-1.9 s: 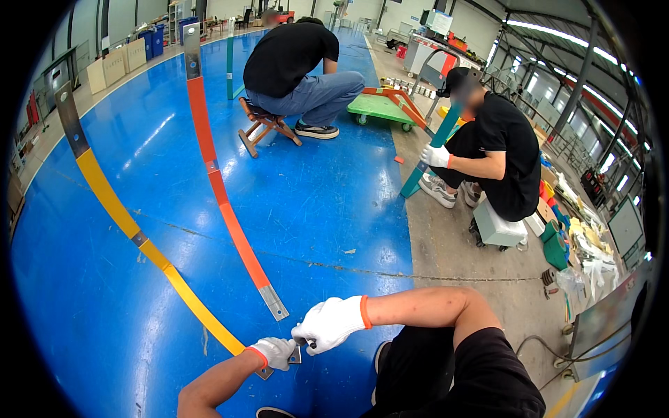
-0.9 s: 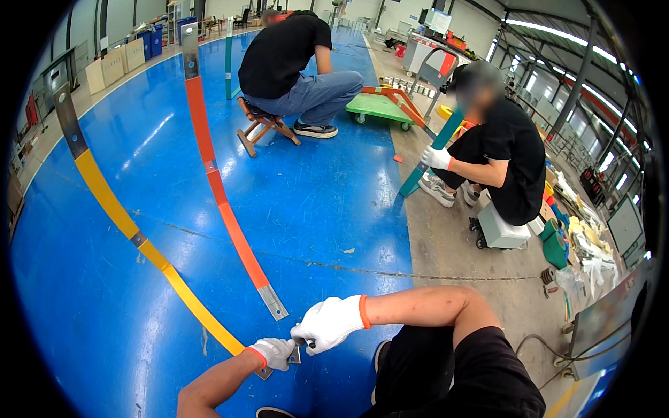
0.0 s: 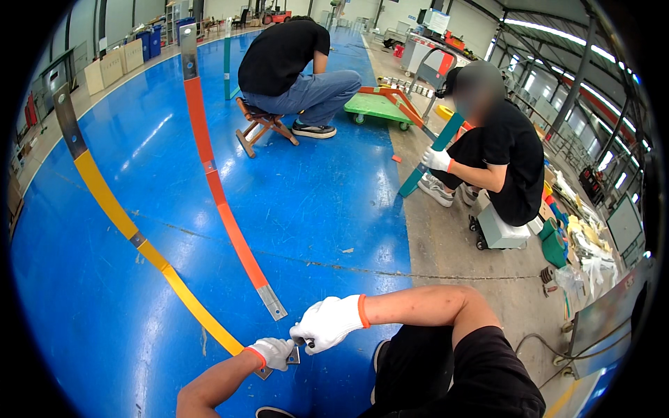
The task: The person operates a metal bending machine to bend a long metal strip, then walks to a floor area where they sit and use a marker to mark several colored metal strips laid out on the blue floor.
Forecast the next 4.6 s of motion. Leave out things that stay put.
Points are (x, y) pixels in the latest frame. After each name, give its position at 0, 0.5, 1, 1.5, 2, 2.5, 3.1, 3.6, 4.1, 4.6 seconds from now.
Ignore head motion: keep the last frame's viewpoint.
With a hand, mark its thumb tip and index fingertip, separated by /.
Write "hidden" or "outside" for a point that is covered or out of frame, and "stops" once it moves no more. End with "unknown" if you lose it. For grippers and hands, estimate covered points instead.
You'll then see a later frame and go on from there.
small metal template plate: (293, 353) (295, 354) (308, 340) (309, 328) (297, 318) (295, 306) (293, 306) (294, 311) stops
black marker pen: (309, 343) (306, 343) (299, 326) (302, 309) (294, 299) (298, 287) (296, 285) (294, 292) (297, 297) (296, 297)
left hand: (286, 369)/(284, 354) (285, 368)/(285, 356) (319, 333)/(311, 321) (327, 324)/(311, 315) (318, 317)/(297, 302) (316, 308)/(291, 289) (313, 315)/(291, 302) (315, 318)/(294, 304) stops
right hand: (311, 352)/(307, 342) (310, 350)/(303, 340) (304, 328)/(292, 316) (300, 320)/(302, 301) (292, 309)/(291, 292) (288, 295)/(289, 278) (288, 297)/(288, 276) (290, 307)/(292, 284) (294, 312)/(294, 292) (294, 312)/(293, 293)

